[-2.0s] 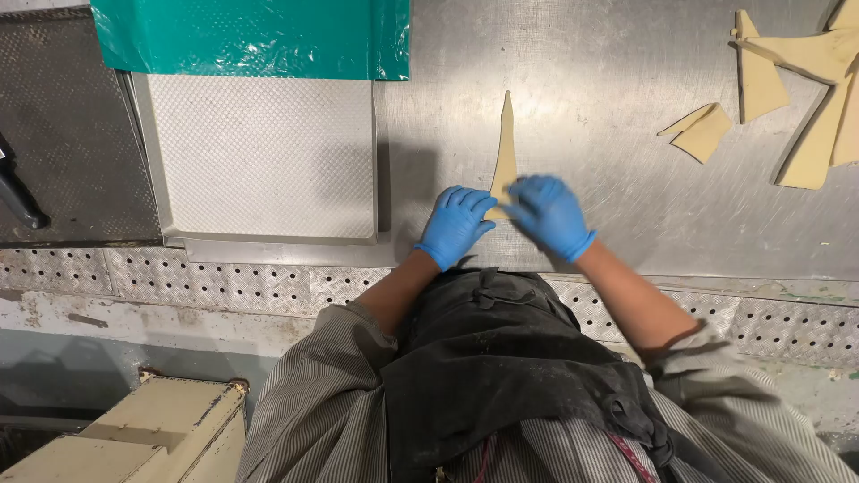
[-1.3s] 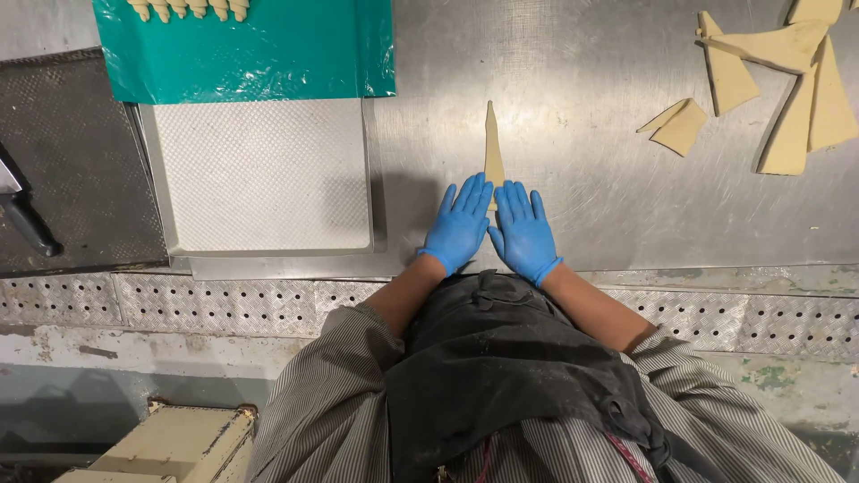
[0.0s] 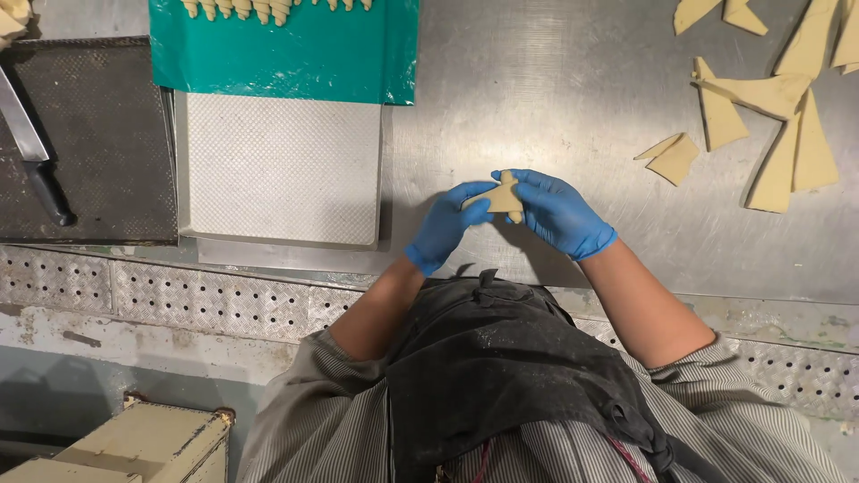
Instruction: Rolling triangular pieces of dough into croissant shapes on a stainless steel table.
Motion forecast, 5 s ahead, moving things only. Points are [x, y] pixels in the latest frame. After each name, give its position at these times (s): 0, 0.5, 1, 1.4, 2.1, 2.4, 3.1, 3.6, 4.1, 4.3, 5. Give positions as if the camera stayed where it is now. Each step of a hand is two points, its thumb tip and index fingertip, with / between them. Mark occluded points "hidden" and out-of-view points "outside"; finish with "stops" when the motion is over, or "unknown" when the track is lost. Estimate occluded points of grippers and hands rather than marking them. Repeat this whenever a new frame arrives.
triangular croissant dough piece: [505, 199] [530, 220] [525, 225] [517, 225] [455, 200] [405, 161] outside [334, 17] stops
triangular croissant dough piece: [672, 157] [672, 157] [672, 157] [672, 157] [672, 157] [672, 157] [672, 157] [672, 157] [724, 156] [715, 169] [594, 220]
left hand: [487, 199]/[493, 184] [486, 223]/[494, 211] [487, 228]/[498, 214] [482, 224]/[488, 210] [430, 202]/[439, 189] [387, 151]/[388, 136] [329, 8]/outside [308, 18]/outside [479, 156]/[459, 118] [569, 184]/[560, 148] [559, 220]/[563, 223]
right hand: [520, 184]/[499, 178] [539, 222]/[517, 197] [536, 227]/[519, 200] [519, 234]/[501, 205] [459, 205]/[445, 183] [405, 160]/[394, 145] [334, 10]/outside [586, 52]/[594, 44] [697, 168]/[721, 172] [691, 171]/[698, 168] [593, 193]/[554, 204]

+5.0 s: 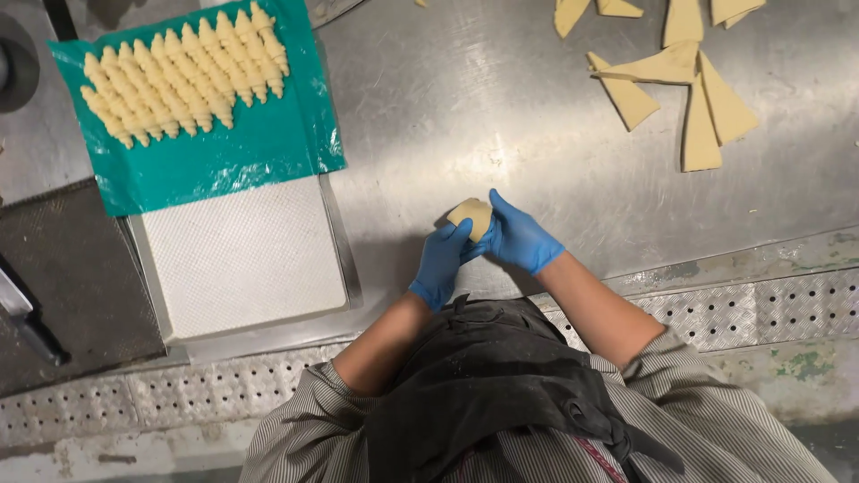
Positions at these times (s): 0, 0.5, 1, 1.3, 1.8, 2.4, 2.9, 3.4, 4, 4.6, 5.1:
triangular croissant dough piece: [471, 217] [457, 244] [448, 238] [444, 212] [439, 206] [436, 206] [436, 212] [424, 204] [421, 250] [420, 262] [384, 260]
left hand: [468, 222]/[478, 223] [458, 264]/[461, 244] [437, 262]/[422, 242] [486, 291]/[481, 244] [458, 266]/[452, 241] [450, 267]/[446, 234] [432, 247]/[418, 216] [422, 244]/[399, 216] [415, 259]/[423, 235] [402, 261]/[410, 244] [379, 251]/[386, 236]
right hand: [493, 189]/[463, 208] [462, 230]/[454, 228] [454, 231]/[443, 219] [441, 179]/[436, 180] [457, 244]/[456, 228] [452, 266]/[450, 232] [448, 266]/[443, 233] [438, 219]/[434, 207] [453, 244]/[435, 220] [452, 253]/[437, 224] [419, 245]/[404, 221]

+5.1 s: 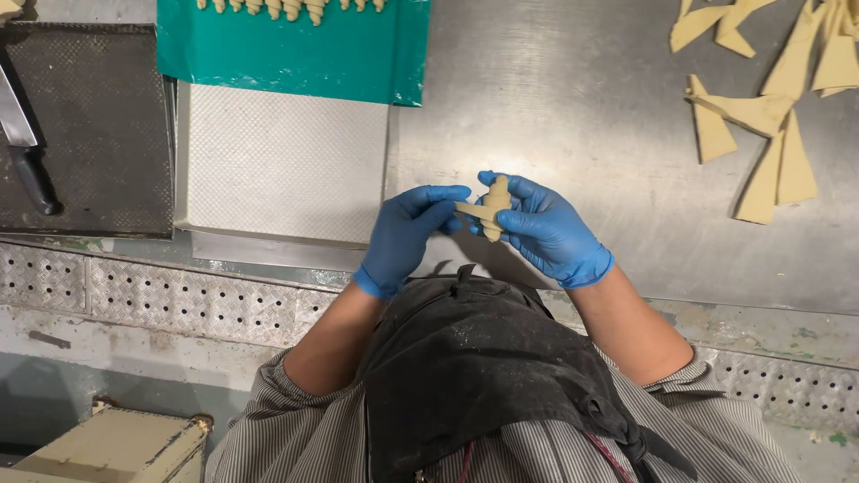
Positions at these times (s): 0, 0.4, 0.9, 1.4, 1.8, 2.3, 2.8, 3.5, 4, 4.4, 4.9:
triangular croissant dough piece: [494, 209] [398, 145] outside outside outside stops
triangular croissant dough piece: [711, 131] [711, 131] [711, 131] [711, 131] [760, 110] [681, 123] [585, 163] [492, 166] [497, 204] [499, 170] [489, 181]
triangular croissant dough piece: hidden hidden hidden hidden hidden [658, 137] [560, 167] [627, 182] stops
left hand: [450, 206]/[460, 193] [386, 148]/[378, 112] [318, 10]/outside [356, 10]/outside [381, 66]/[349, 15] [477, 178]/[469, 140] [549, 197]/[549, 151] [468, 172]/[474, 162] [473, 247]/[491, 234] [494, 270]/[509, 225] [477, 243]/[478, 220]
right hand: [501, 210]/[484, 183] [406, 154]/[399, 137] outside [428, 17]/[431, 10] [749, 135]/[771, 128] [667, 133]/[667, 132] [556, 196]/[557, 174] [667, 198]/[692, 195] [494, 176]/[475, 179] [496, 135]/[481, 142] [498, 179]/[501, 163]

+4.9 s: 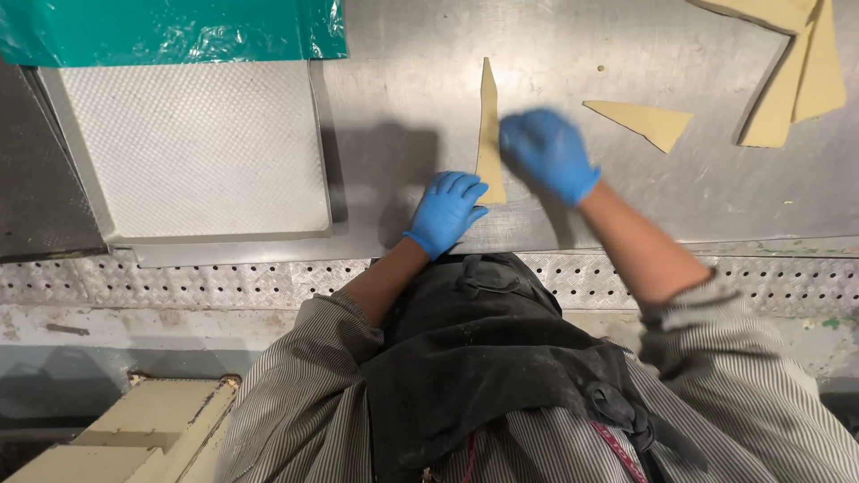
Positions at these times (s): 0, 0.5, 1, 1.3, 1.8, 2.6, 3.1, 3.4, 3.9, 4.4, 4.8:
triangular croissant dough piece: [490, 148] [491, 143] [489, 147] [487, 157] [483, 174] [565, 260] [530, 275] [457, 267] [335, 232] [184, 153] outside
left hand: [485, 214]/[483, 189] [474, 221]/[489, 189] [474, 223]/[485, 187] [455, 189]/[440, 149] [463, 175]/[451, 150] [473, 217]/[493, 194] [441, 215]/[453, 195] [414, 206]/[423, 178] [363, 185]/[378, 162] [269, 143]/[272, 118] outside
right hand: [501, 144]/[502, 125] [490, 226]/[487, 205] [488, 226]/[492, 189] [478, 217]/[477, 176] [490, 164]/[482, 144] [560, 197]/[527, 164] [536, 219]/[504, 180] [480, 213]/[459, 176] [417, 190]/[394, 153] [284, 157]/[273, 130] outside

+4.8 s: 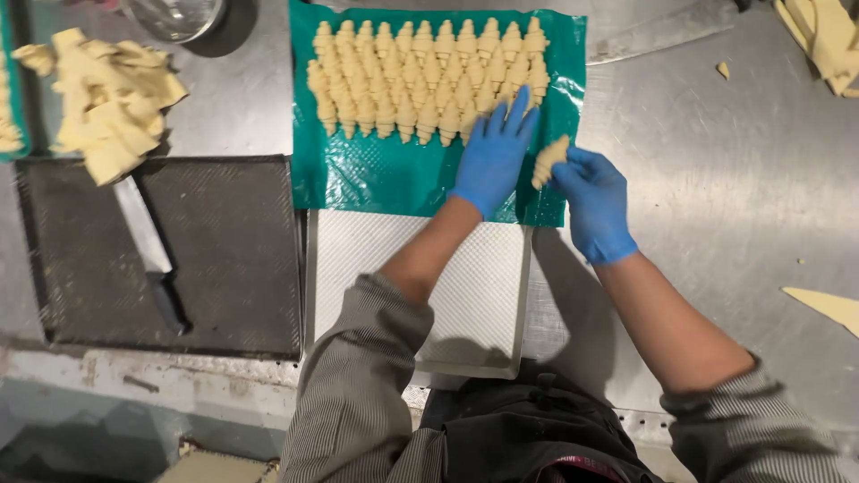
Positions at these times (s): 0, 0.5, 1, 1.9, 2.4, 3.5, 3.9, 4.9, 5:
triangular croissant dough piece: [549, 161] [545, 104] [533, 113] [512, 129] stops
triangular croissant dough piece: [832, 307] [832, 307] [832, 307] [688, 286] [636, 308] [582, 276] [581, 272] [609, 330] [619, 345]
left hand: [519, 145]/[528, 107] [502, 132]/[536, 105] [545, 152]/[550, 99] [634, 311]/[628, 270] [574, 316]/[557, 286] [559, 314]/[556, 301] [555, 332]/[565, 298] [576, 325]/[582, 309] [568, 337]/[576, 319]
right hand: [558, 169]/[558, 154] [534, 129]/[549, 114] [763, 204]/[769, 201] [692, 278]/[683, 257] [630, 292]/[612, 281] [580, 326]/[581, 310] [558, 338]/[573, 302] [620, 315]/[595, 288] [625, 326]/[599, 295]

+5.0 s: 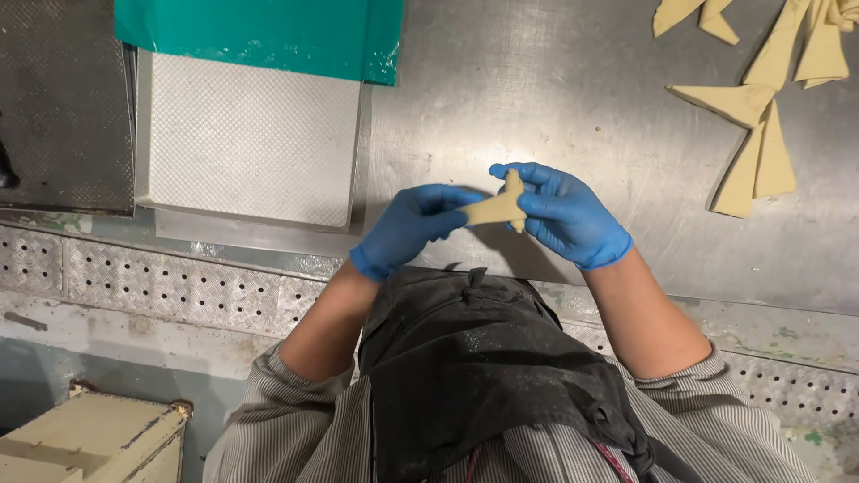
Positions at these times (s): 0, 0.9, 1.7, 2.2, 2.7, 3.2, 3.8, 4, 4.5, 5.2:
triangular croissant dough piece: [503, 205] [502, 221] [470, 205] [383, 125] outside hidden hidden hidden hidden hidden
triangular croissant dough piece: [738, 180] [738, 180] [738, 180] [738, 180] [738, 180] [738, 180] [695, 191] [706, 164] [513, 130] [497, 142]
left hand: [465, 213]/[477, 199] [450, 223]/[463, 209] [443, 204]/[452, 191] [374, 151]/[370, 127] [314, 124]/[323, 109] [289, 118]/[343, 98] [355, 138]/[386, 131] [415, 165]/[439, 157] [499, 173]/[498, 126] [483, 166]/[493, 154]
right hand: [519, 197]/[500, 172] [510, 225]/[490, 194] [486, 206]/[467, 178] [409, 141]/[398, 123] [387, 3]/outside [523, 97]/[525, 85] [682, 203]/[687, 212] [696, 177]/[705, 176] [510, 167]/[510, 132] [515, 164]/[507, 146]

